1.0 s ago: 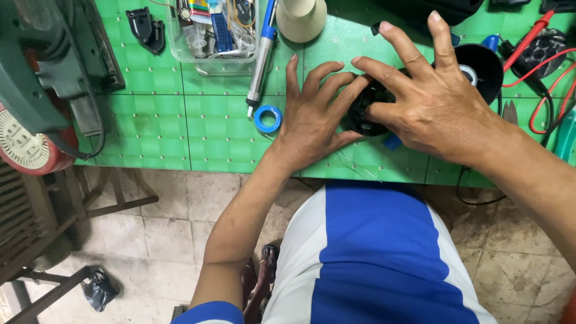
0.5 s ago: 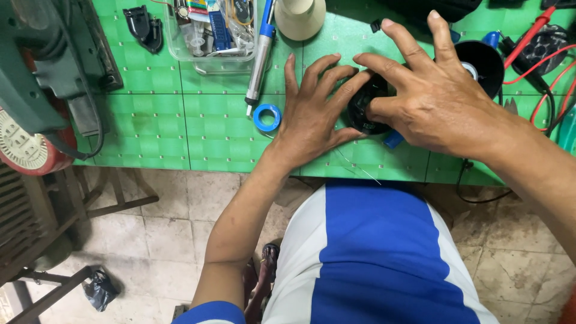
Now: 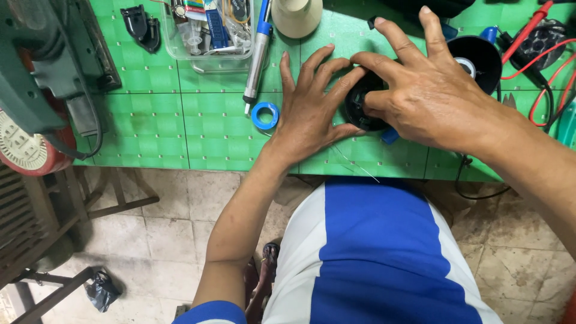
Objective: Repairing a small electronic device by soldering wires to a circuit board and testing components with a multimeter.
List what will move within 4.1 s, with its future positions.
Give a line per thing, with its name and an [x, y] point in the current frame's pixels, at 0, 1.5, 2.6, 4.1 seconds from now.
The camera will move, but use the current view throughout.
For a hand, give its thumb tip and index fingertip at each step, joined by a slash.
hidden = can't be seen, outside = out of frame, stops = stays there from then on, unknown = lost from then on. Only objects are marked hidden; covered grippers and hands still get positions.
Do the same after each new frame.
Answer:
right hand: [383, 105]/[381, 110] [375, 106]/[382, 109] [372, 113]/[377, 110] [372, 117]/[377, 117]

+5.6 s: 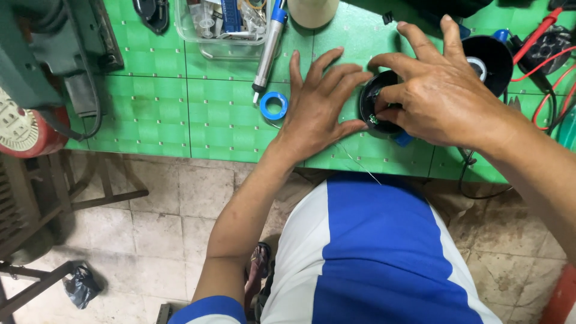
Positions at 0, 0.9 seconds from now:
left hand: [365, 130]/[367, 79] [364, 117]/[368, 106]

